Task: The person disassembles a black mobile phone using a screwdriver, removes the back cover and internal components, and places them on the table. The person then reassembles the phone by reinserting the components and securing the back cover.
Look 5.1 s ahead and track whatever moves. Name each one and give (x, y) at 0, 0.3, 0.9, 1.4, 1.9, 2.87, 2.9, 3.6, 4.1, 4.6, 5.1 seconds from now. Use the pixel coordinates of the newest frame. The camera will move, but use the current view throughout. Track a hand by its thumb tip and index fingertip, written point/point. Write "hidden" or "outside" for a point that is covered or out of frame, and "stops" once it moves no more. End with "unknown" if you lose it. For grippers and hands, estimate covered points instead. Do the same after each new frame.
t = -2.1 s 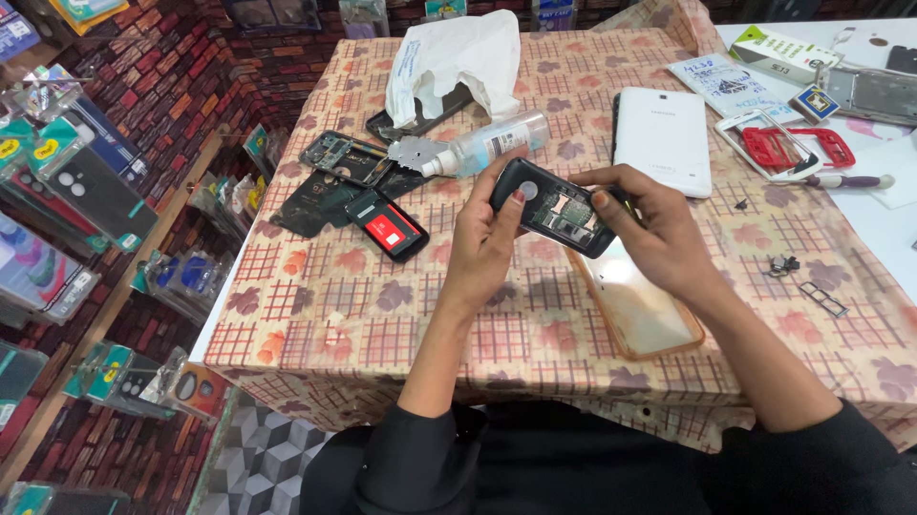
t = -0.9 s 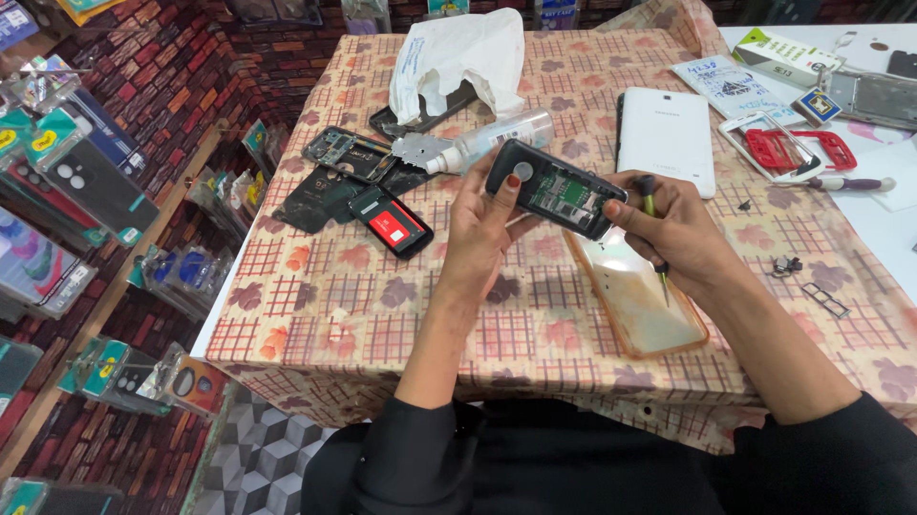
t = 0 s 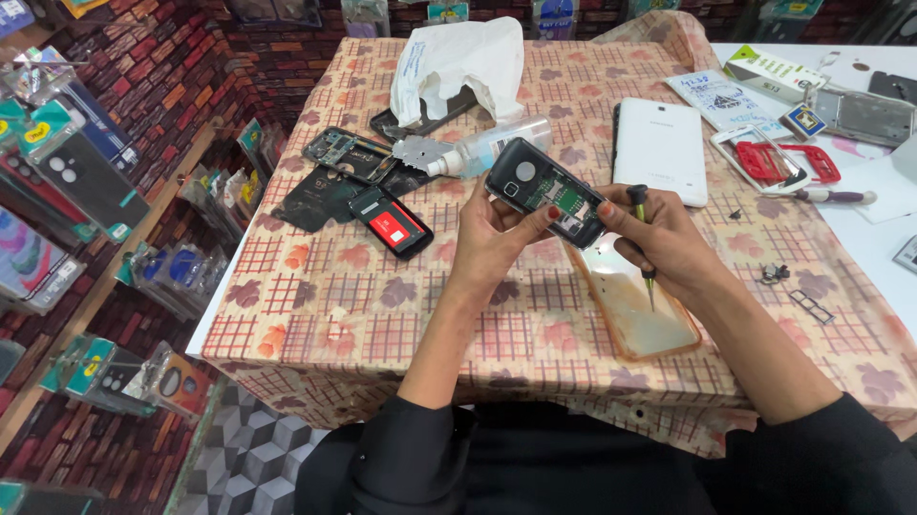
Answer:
black phone back housing: (547, 192) (546, 191) (546, 193) (544, 197) (547, 193) (548, 207) (550, 207) (539, 219) (543, 220) (544, 234) (538, 239)
green phone circuit board: (562, 200) (558, 200) (560, 203) (555, 209) (558, 205) (556, 222) (556, 222) (545, 233) (548, 235) (545, 253) (537, 256)
green and black screwdriver: (643, 240) (638, 238) (649, 233) (644, 236) (643, 235) (634, 240) (634, 240) (619, 241) (613, 241) (598, 248) (588, 257)
left hand: (551, 212)/(529, 172) (559, 222)/(552, 203) (566, 224)/(562, 206) (554, 230)/(552, 207) (559, 226)/(553, 201) (525, 188)/(535, 166) (528, 191)/(535, 166) (537, 190)/(544, 169) (551, 200)/(554, 181) (553, 206)/(544, 210) (535, 194)/(525, 211)
right hand: (601, 204)/(582, 207) (593, 206)/(578, 204) (595, 215)/(589, 195) (589, 230)/(584, 202) (591, 226)/(585, 203) (577, 241)/(577, 226) (577, 241)/(579, 226) (568, 252)/(563, 233) (567, 253)/(563, 239) (559, 275)/(555, 260) (554, 281)/(551, 265)

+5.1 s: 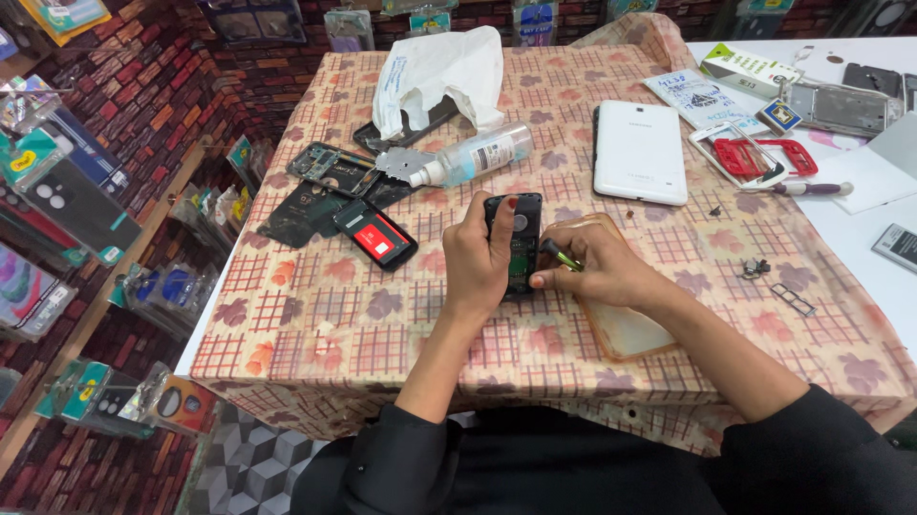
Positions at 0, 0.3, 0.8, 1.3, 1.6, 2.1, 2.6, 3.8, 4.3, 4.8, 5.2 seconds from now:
black phone back housing: (517, 245) (515, 244) (534, 220) (517, 232) (516, 229) (517, 225) (537, 187) (481, 224) (469, 222) stops
green phone circuit board: (517, 262) (517, 261) (521, 254) (524, 248) (521, 247) (515, 237) (509, 227) (452, 261) (432, 239) stops
silver phone front frame: hidden hidden (524, 224) (515, 233) (509, 239) (517, 254) hidden (429, 270) (411, 297) (425, 293) (435, 309)
phone keypad: hidden hidden hidden hidden hidden hidden hidden (469, 310) (443, 300) (438, 304) (461, 326)
green and black screwdriver: (567, 260) (569, 260) (585, 241) (584, 248) (590, 245) (577, 253) (629, 231) (554, 230) (501, 298) (506, 332) (509, 359)
left hand: (512, 201)/(504, 217) (507, 197)/(504, 211) (512, 204)/(522, 191) (518, 208)/(511, 193) (503, 199)/(515, 199) (515, 205)/(485, 185) (479, 189)/(497, 183) (436, 274)/(430, 244) (410, 301)/(381, 264) (418, 322)/(360, 262) (430, 339)/(421, 290)
right hand: (535, 286)/(532, 269) (534, 285)/(545, 274) (549, 246)/(540, 231) (534, 276)/(536, 221) (541, 257)/(531, 238) (553, 271)/(537, 245) (583, 211)/(582, 207) (510, 245)/(520, 227) (468, 330)/(451, 278) (456, 346)/(446, 329) (496, 368)/(471, 333)

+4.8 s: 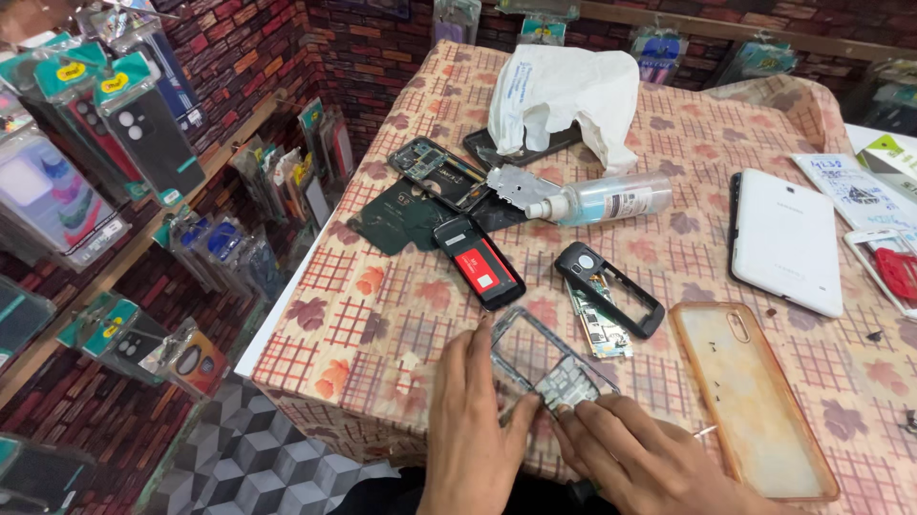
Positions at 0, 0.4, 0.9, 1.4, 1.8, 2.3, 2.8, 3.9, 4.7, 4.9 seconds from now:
black phone back housing: (609, 289) (609, 289) (609, 289) (606, 275) (603, 289) (589, 312) (592, 306) (586, 378) stops
green phone circuit board: (600, 323) (600, 323) (600, 323) (600, 323) (600, 323) (590, 321) (595, 313) (588, 379) (575, 378) (578, 382)
silver phone front frame: (552, 366) (549, 379) (558, 378) (569, 383) (568, 382) (584, 385) (577, 392) (558, 394) stops
phone keypad: (567, 385) (578, 408) (589, 409) (609, 405) (609, 405) (612, 418) (614, 420) hidden hidden hidden
green and black screwdriver: (636, 433) (633, 466) (659, 431) (676, 315) (672, 310) hidden hidden hidden hidden hidden
left hand: (533, 396)/(483, 312) (540, 416)/(541, 357) (561, 447)/(558, 407) (585, 421)/(580, 391) (589, 429)/(581, 400) (587, 430)/(582, 400) (587, 439)/(586, 416) (589, 429)/(553, 416) (587, 434)/(505, 351) (597, 438)/(513, 353)
right hand: (578, 438)/(573, 418) (609, 468)/(589, 420) (630, 442)/(599, 422) (628, 308)/(631, 282) (614, 324)/(627, 286) (591, 363)/(603, 304) (607, 360)/(610, 305) (614, 435)/(600, 369) (602, 436)/(584, 368) (610, 442)/(590, 368)

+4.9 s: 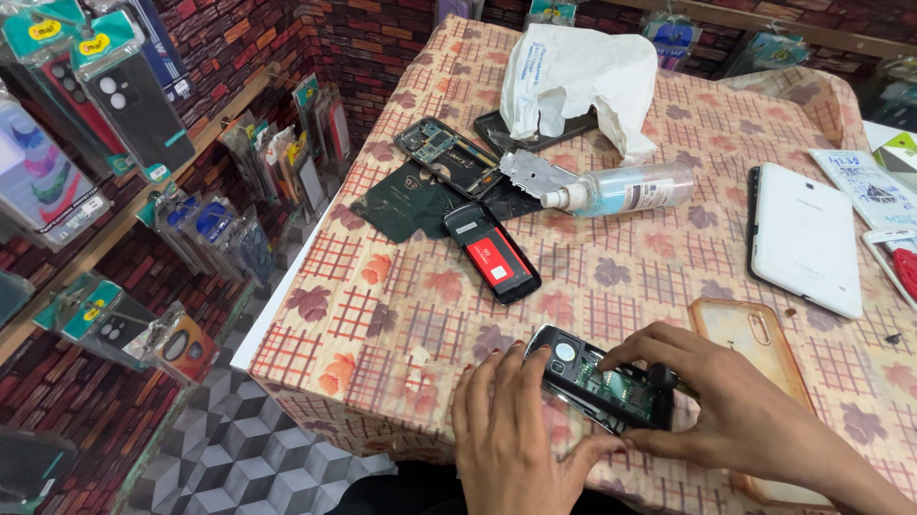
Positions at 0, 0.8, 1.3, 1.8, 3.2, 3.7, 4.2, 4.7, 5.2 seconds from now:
black phone back housing: (602, 381) (599, 394) (600, 396) (605, 399) (599, 405) (604, 406) (602, 409) (604, 406) (612, 371)
green phone circuit board: (612, 385) (613, 399) (617, 403) (622, 404) (613, 409) (622, 414) (617, 413) (621, 411) (630, 386)
green and black screwdriver: hidden (689, 389) (679, 389) (667, 388) (681, 436) (667, 413) (654, 390) (659, 388) (665, 386)
left hand: (618, 441)/(535, 350) (558, 397)/(534, 347) (580, 414)/(541, 352) (586, 416)/(546, 345) (625, 513)/(608, 462) (622, 501)/(620, 456) (642, 499)/(624, 463) (618, 430)/(540, 312) (596, 348)/(535, 279)
right hand: (630, 445)/(610, 368) (655, 462)/(601, 364) (639, 470)/(602, 364) (647, 481)/(610, 373) (671, 481)/(659, 454) (665, 480)/(622, 400) (666, 477)/(576, 338) (653, 475)/(574, 338) (645, 447)/(602, 320)

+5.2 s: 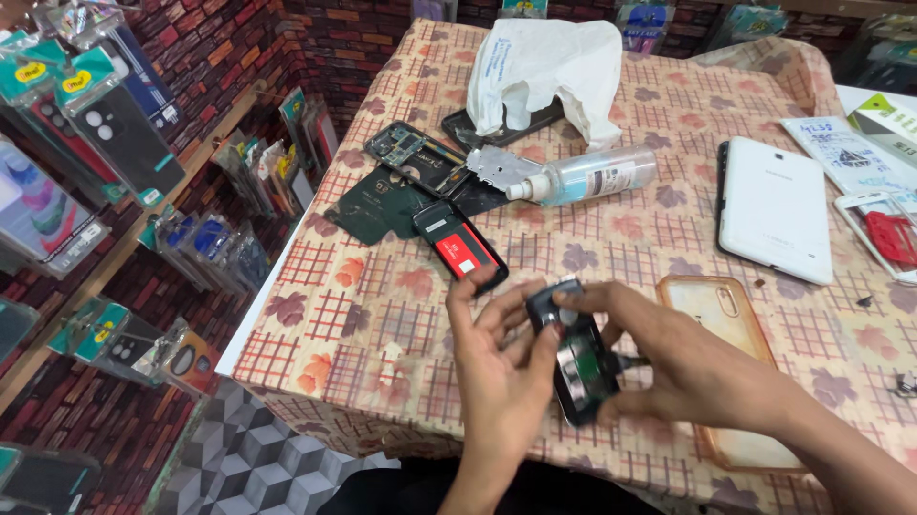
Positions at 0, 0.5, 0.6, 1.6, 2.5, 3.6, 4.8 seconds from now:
black phone back housing: (572, 352) (571, 316) (573, 316) (602, 317) (576, 273) (575, 284) (584, 322)
green phone circuit board: (577, 363) (575, 330) (577, 333) (599, 334) (583, 290) (581, 303) (588, 338)
green and black screwdriver: (625, 362) (633, 340) (637, 334) (699, 289) (678, 298) (675, 301) (709, 275)
left hand: (554, 330)/(492, 270) (560, 286)/(552, 248) (566, 290)/(559, 253) (584, 333)/(590, 312) (590, 339)/(586, 304) (575, 338)/(573, 302) (573, 357)/(528, 264)
right hand: (609, 423)/(562, 303) (594, 369)/(583, 273) (612, 327)/(585, 260) (637, 284)/(629, 274) (610, 323)/(600, 302) (607, 349)/(612, 325) (677, 283)/(663, 202)

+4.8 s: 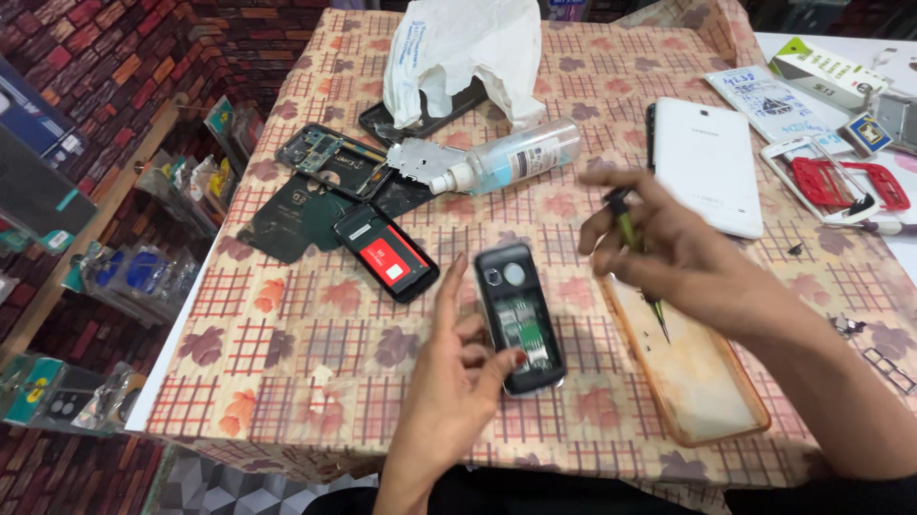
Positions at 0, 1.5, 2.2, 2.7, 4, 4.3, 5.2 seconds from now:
black phone back housing: (519, 318) (523, 337) (523, 337) (523, 337) (523, 337) (523, 337) (516, 328)
green and black screwdriver: (635, 255) (676, 227) (683, 233) (623, 308) (617, 312) (612, 330) (615, 350)
left hand: (510, 356)/(458, 264) (529, 398)/(560, 351) (532, 395)/(558, 348) (533, 396)/(559, 348) (535, 417)/(541, 385) (537, 416)/(542, 385) (515, 399)/(532, 371)
right hand: (603, 268)/(583, 184) (667, 249)/(707, 173) (675, 262)/(726, 184) (624, 351)/(659, 258) (617, 356)/(651, 275) (605, 363)/(645, 302) (608, 387)/(653, 325)

